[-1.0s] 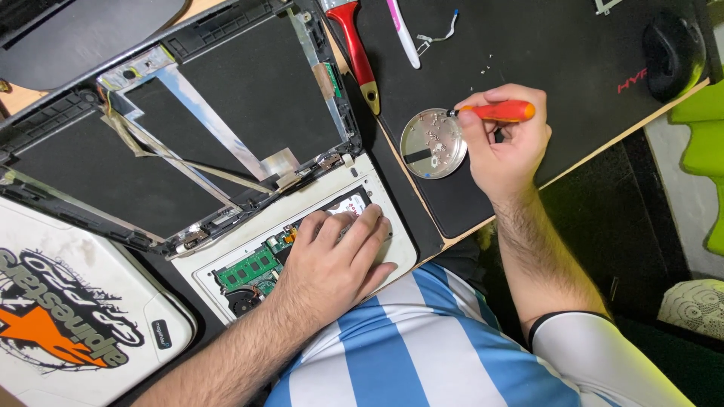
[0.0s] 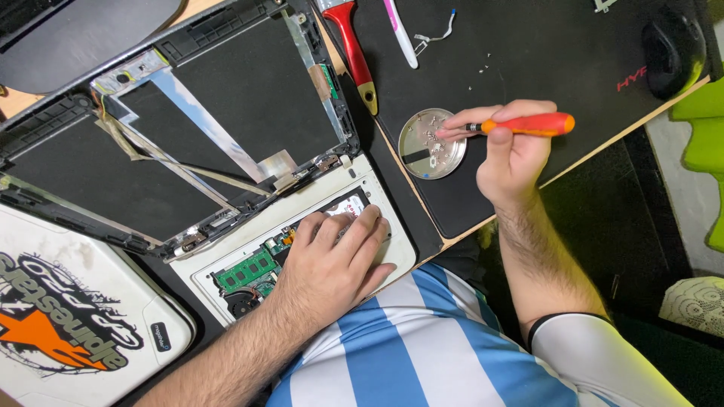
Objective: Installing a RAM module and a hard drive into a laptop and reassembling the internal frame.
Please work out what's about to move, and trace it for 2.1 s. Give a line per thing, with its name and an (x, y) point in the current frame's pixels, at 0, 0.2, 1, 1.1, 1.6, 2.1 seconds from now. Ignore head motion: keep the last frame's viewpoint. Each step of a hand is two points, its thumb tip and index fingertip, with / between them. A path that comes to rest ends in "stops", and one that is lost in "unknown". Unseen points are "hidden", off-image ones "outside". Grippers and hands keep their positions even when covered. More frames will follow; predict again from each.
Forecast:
orange-red handled screwdriver: (516, 125) (518, 138) (483, 138) (470, 142) (474, 146) (487, 140)
right hand: (502, 125)/(502, 116) (502, 142)/(494, 128) (466, 145)/(456, 139) (454, 154)/(435, 144) (456, 159)/(437, 156) (457, 145)/(459, 138)

